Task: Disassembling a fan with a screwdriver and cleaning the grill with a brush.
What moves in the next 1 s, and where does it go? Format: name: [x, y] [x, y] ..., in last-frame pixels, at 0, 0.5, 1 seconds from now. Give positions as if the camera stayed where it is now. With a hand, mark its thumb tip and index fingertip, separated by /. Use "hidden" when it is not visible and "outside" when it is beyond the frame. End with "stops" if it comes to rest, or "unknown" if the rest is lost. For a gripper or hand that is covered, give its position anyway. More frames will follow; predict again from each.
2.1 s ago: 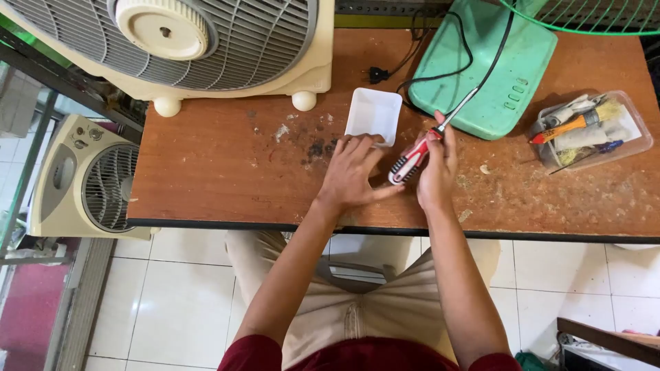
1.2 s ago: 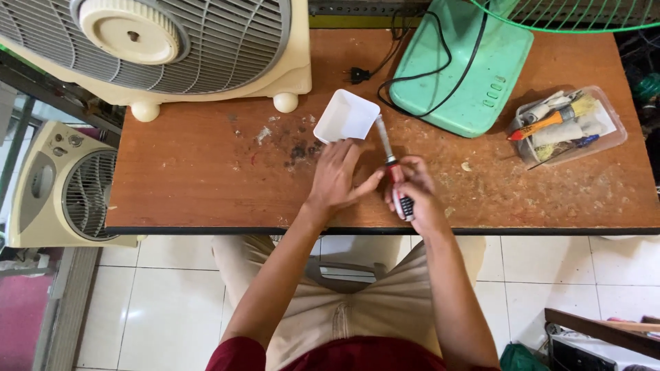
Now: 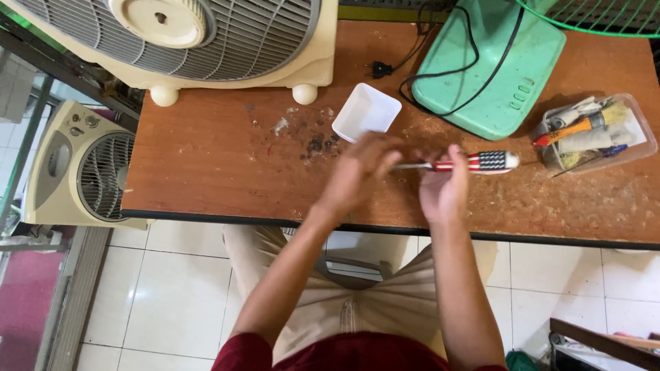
flag-patterned screwdriver: [459, 163] [451, 69] [357, 18]
large cream rechargeable box fan: [173, 29] [173, 29] [168, 13]
left hand: [403, 151]/[405, 144] [62, 45]/[21, 50] [89, 65]/[111, 56]
right hand: [454, 143]/[451, 153] [414, 72]/[418, 67] [318, 50]/[331, 14]

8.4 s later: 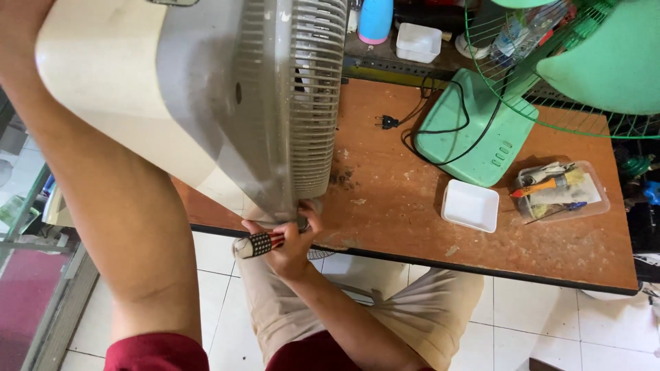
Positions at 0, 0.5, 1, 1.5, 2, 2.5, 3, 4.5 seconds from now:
flag-patterned screwdriver: [268, 241] [338, 224] [409, 192] [390, 188] [451, 116] [417, 156] [395, 174] [391, 173]
large cream rechargeable box fan: [206, 93] [296, 94] [381, 65] [350, 60] [327, 53] [316, 56] [315, 64] [324, 77]
round cream fan grill knob: hidden hidden [256, 69] [271, 84] [307, 100] [320, 108] stops
right hand: [247, 221]/[279, 234] [300, 213]/[330, 214] [370, 175]/[400, 182] [358, 166]/[389, 179] [415, 117]/[427, 97] [405, 163]/[422, 161] [384, 175]/[410, 161] [292, 111]/[346, 97]

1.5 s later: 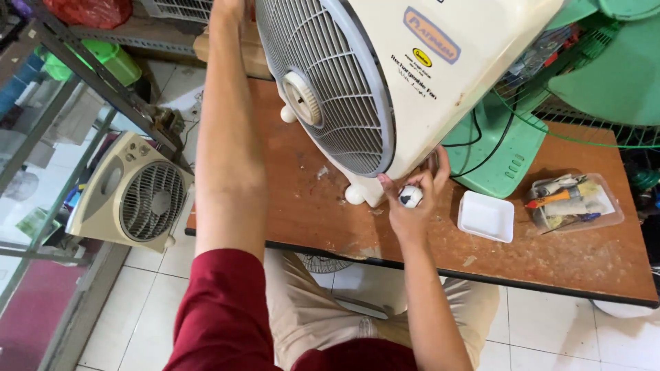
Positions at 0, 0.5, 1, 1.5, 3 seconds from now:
flag-patterned screwdriver: [410, 196] [466, 129] [432, 168] [410, 186] [408, 184]
large cream rechargeable box fan: [376, 77] [351, 72] [344, 74] [344, 81] [348, 93]
round cream fan grill knob: [300, 99] [330, 114] [344, 121] stops
left hand: outside outside [216, 28]/[216, 6] [216, 32]/[218, 13] [390, 201]/[389, 190]
right hand: [379, 176]/[408, 188] [431, 130]/[442, 111] [420, 174]/[436, 173] [398, 186]/[424, 173] [316, 124]/[369, 111]

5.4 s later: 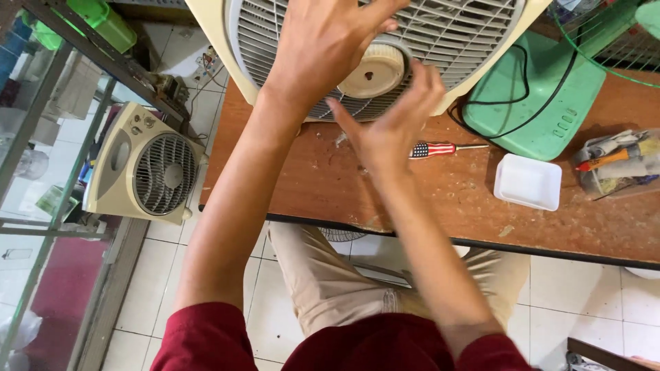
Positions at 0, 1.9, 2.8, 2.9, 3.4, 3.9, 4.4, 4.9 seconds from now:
large cream rechargeable box fan: hidden [372, 36] [375, 14] [374, 9] outside outside outside outside
right hand: [336, 97]/[416, 61] [335, 85]/[406, 61] [341, 85]/[397, 50] [342, 88]/[394, 48] [345, 88]/[389, 46] [338, 87]/[392, 47] [339, 86]/[393, 47] [341, 85]/[390, 41]

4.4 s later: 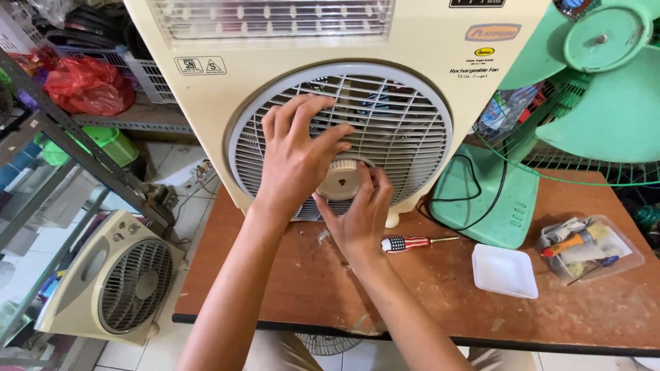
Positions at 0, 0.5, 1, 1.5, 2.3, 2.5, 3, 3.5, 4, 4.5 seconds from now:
large cream rechargeable box fan: [340, 98] [341, 92] [338, 117] [339, 112] [336, 108] [336, 106] [336, 110] stops
right hand: [318, 196]/[360, 166] [320, 195]/[358, 162] [340, 208]/[330, 170] [315, 192]/[370, 172] [339, 202]/[331, 167] [315, 205]/[364, 169] [310, 198]/[371, 172] [313, 203]/[369, 170] [325, 201]/[374, 175] [338, 213]/[321, 188]

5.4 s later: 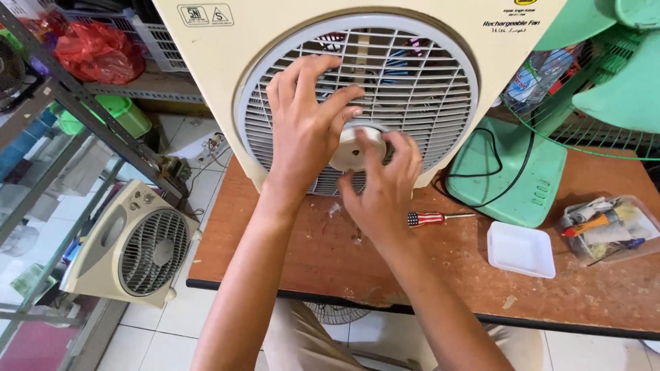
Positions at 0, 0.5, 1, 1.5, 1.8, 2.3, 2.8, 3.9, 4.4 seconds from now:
right hand: [350, 168]/[359, 130] [317, 172]/[384, 135] [328, 161]/[390, 136] [328, 158]/[387, 136] [334, 173]/[356, 148] [326, 177]/[365, 139] [325, 173]/[361, 140] [327, 172]/[390, 146] [326, 174]/[390, 141]

